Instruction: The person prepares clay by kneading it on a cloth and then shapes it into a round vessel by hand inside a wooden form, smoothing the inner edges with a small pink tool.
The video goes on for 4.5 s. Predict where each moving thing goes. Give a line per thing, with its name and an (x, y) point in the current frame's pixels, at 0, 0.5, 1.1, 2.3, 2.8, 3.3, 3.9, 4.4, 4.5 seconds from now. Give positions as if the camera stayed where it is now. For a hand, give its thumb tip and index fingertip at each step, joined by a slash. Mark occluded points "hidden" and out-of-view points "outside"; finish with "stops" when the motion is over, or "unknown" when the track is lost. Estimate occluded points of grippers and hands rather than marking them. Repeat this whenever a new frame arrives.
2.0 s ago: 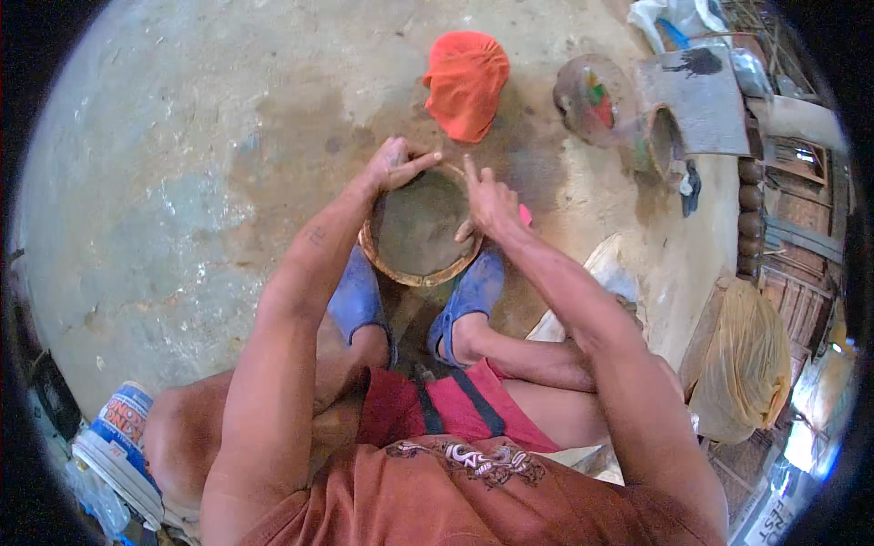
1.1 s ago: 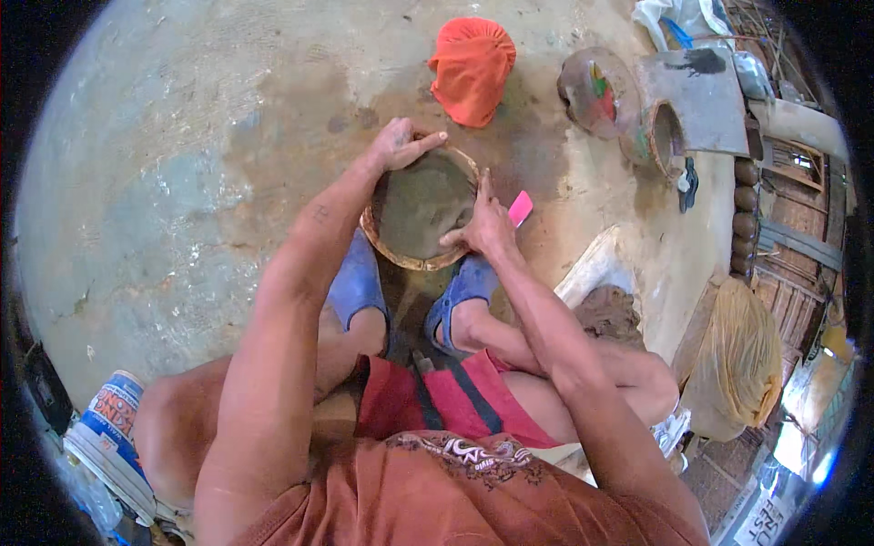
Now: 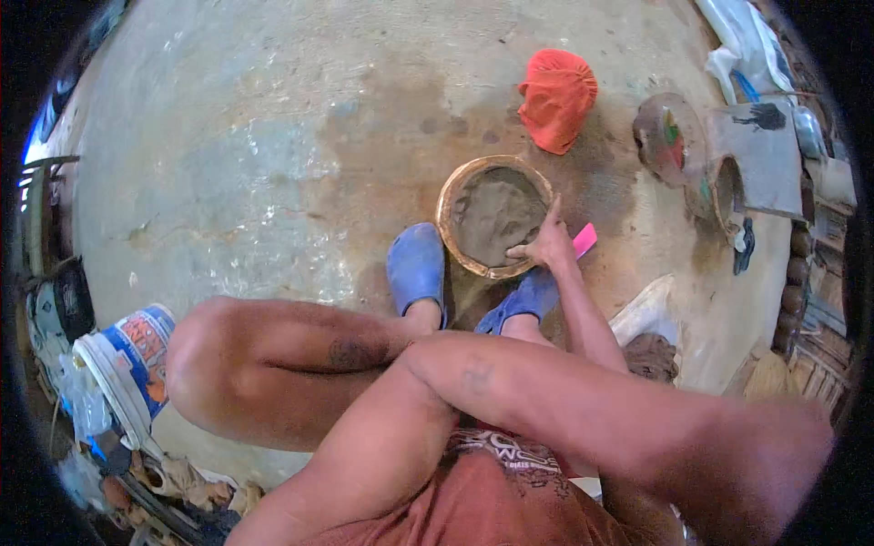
left hand: (639, 174)/(648, 143) (474, 174)/(454, 152) (477, 182)/(461, 154) (479, 251)/(418, 196) (472, 251)/(435, 172) (471, 251)/(432, 169) (458, 237)/(436, 163) (452, 229)/(433, 170) (459, 229)/(441, 170)
right hand: (505, 248)/(562, 187) (491, 258)/(561, 210) (498, 253)/(562, 204) (505, 232)/(558, 221) (538, 175)/(537, 182) (527, 174)/(531, 183) (519, 176)/(544, 180) (508, 180)/(540, 174) (516, 180)/(548, 175)

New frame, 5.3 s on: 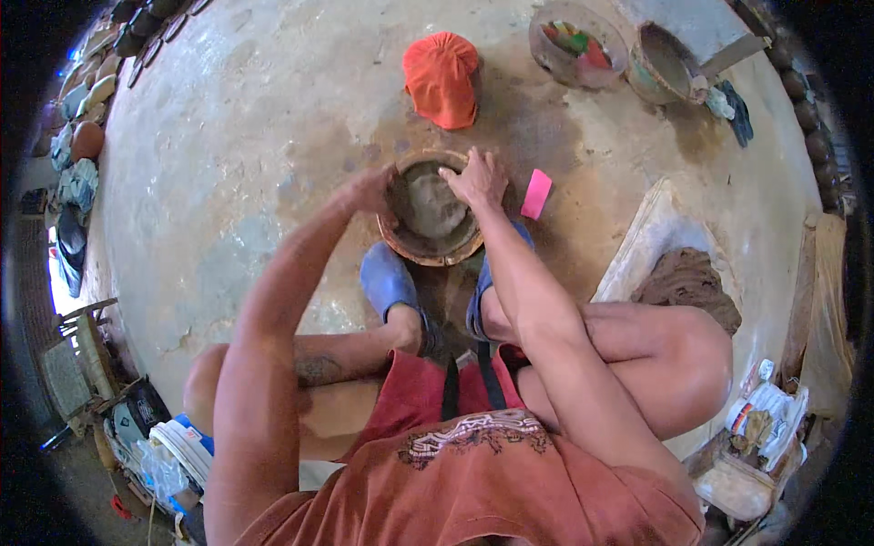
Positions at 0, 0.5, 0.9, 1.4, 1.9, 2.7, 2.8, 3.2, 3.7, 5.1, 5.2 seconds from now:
left hand: (395, 218)/(395, 167) (392, 215)/(405, 160) (397, 212)/(410, 163) (407, 203)/(420, 168) (405, 188)/(380, 189) (418, 185)/(395, 183) (415, 186)/(393, 185) (419, 179)/(399, 173) (427, 178)/(406, 170) (429, 173)/(411, 162) (412, 175)/(398, 164)
right hand: (442, 174)/(472, 150) (444, 173)/(473, 151) (445, 178)/(476, 155) (451, 179)/(481, 155) (448, 175)/(480, 149) (449, 176)/(481, 153) (447, 178)/(480, 155) (448, 177)/(479, 151) (433, 178)/(470, 152) (465, 178)/(496, 170) (460, 177)/(489, 170)

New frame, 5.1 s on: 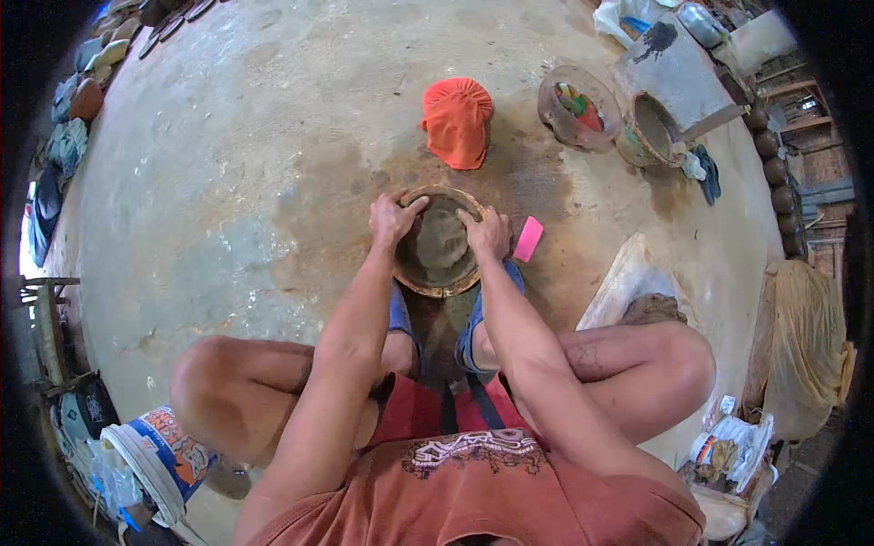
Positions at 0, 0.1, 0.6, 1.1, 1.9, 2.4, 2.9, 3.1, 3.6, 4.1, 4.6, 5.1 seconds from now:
left hand: (425, 207)/(407, 195) (410, 206)/(394, 194) (406, 218)/(382, 203) (423, 216)/(392, 201) (419, 240)/(392, 219) (414, 253)/(383, 218) (427, 262)/(377, 215) (425, 264)/(372, 218) (427, 268)/(371, 221) (436, 272)/(375, 220) (400, 255)/(358, 218) (385, 233)/(388, 241)
right hand: (458, 216)/(486, 213) (454, 215)/(480, 212) (438, 218)/(475, 194) (432, 215)/(467, 191) (456, 221)/(498, 211) (456, 224)/(492, 221) (460, 238)/(492, 218) (455, 243)/(488, 227) (461, 231)/(489, 234) (448, 256)/(499, 229) (434, 267)/(462, 194) (433, 272)/(417, 196)

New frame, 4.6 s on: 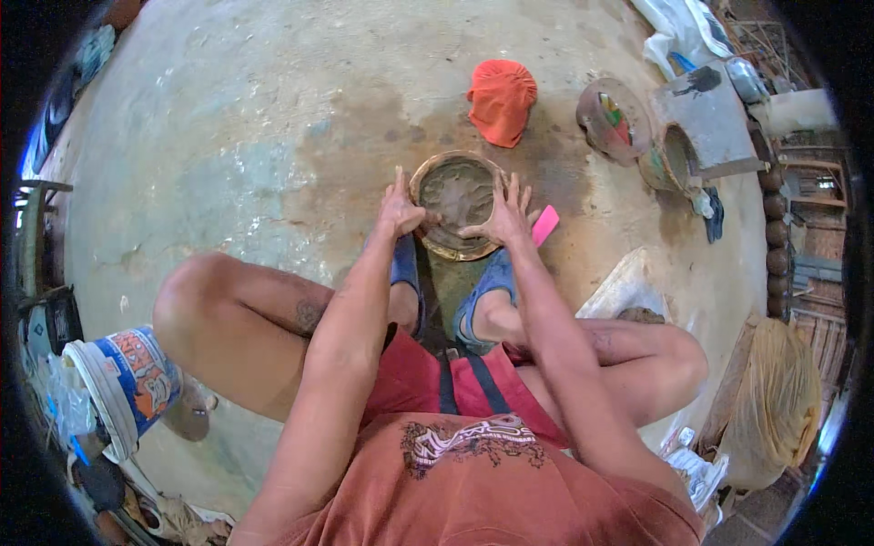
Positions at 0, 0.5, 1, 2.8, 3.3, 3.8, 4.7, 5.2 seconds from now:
left hand: (421, 211)/(385, 165) (409, 186)/(410, 195) (416, 186)/(417, 192) (441, 212)/(411, 185) (441, 211)/(410, 186) (443, 212)/(417, 197) (399, 181)/(390, 168) (413, 174)/(395, 179)
right hand: (452, 230)/(495, 166) (450, 234)/(452, 156) (435, 218)/(455, 147) (460, 186)/(512, 163) (463, 188)/(514, 174) (514, 149)/(524, 141) (592, 382)/(635, 365) (606, 368)/(611, 366)

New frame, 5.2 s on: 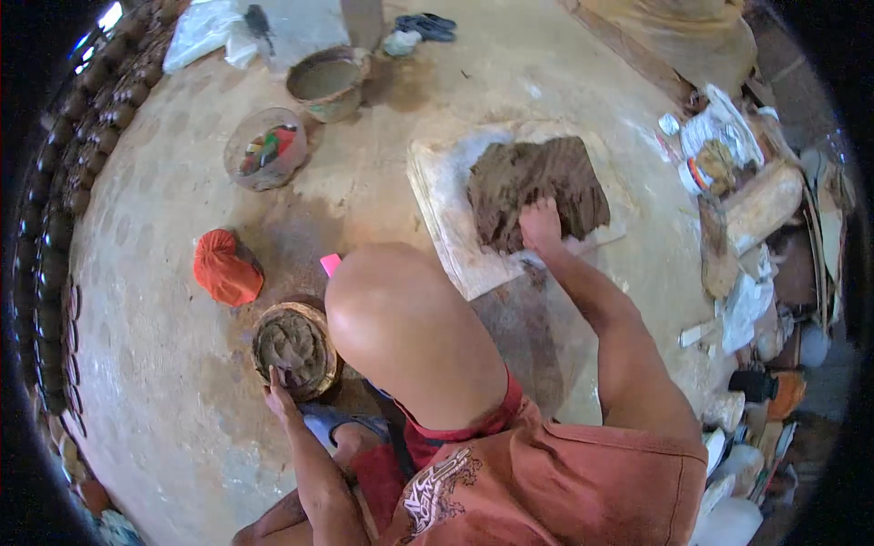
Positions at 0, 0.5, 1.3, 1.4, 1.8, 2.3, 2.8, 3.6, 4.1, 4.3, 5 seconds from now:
small lump of brown clay: (538, 203) (417, 227) (267, 317) (238, 305) (267, 339) (287, 353) hidden hidden hidden hidden hidden
left hand: (272, 364)/(277, 372) (242, 366)/(236, 370) (228, 313)/(230, 285) (202, 312)/(213, 282) (235, 371)/(235, 376) (309, 359)/(263, 366) (305, 359)/(264, 368) (297, 350)/(274, 364) (293, 355)/(275, 362) (293, 354)/(274, 362) (311, 348)/(261, 365)
right hand: (532, 227)/(533, 219) (399, 262)/(421, 237) (230, 333)/(219, 304) (217, 327)/(209, 305) (264, 343)/(253, 328) (274, 352)/(252, 327) (259, 341)/(248, 312) (252, 312)/(242, 285) (274, 332)/(256, 310) (273, 308)/(263, 280) (301, 311)/(299, 275)

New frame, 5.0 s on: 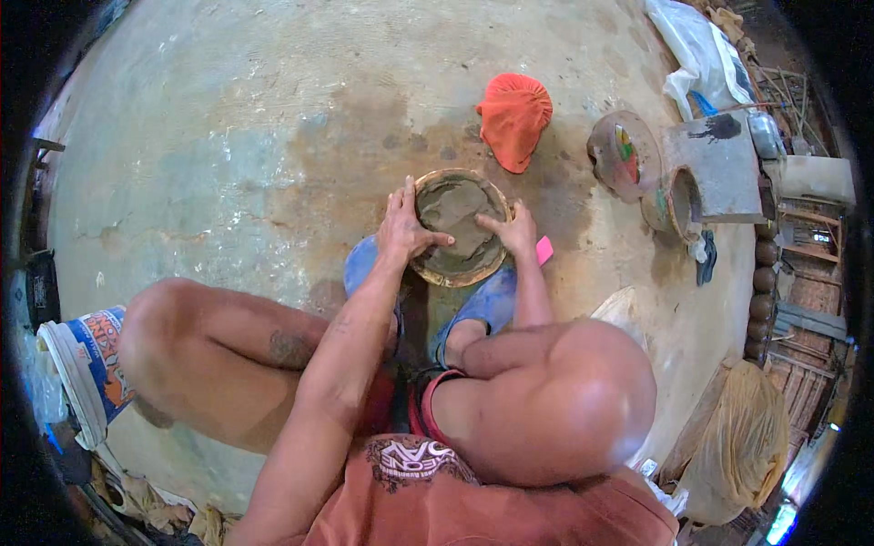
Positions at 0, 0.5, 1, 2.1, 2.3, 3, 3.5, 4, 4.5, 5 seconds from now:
left hand: (445, 243)/(400, 177) (440, 259)/(408, 180) (436, 255)/(402, 180) (419, 237)/(389, 183) (423, 240)/(394, 184) (414, 227)/(389, 182) (402, 219)/(398, 193) (414, 225)/(405, 192) (413, 225)/(396, 190) (403, 227)/(389, 193)
right hand: (474, 218)/(503, 205) (453, 261)/(497, 197) (450, 248)/(510, 216) (443, 233)/(456, 164) (437, 230)/(447, 164) (426, 197)/(444, 160) (415, 225)/(439, 163) (424, 235)/(463, 173) (438, 253)/(492, 199) (453, 233)/(507, 205)

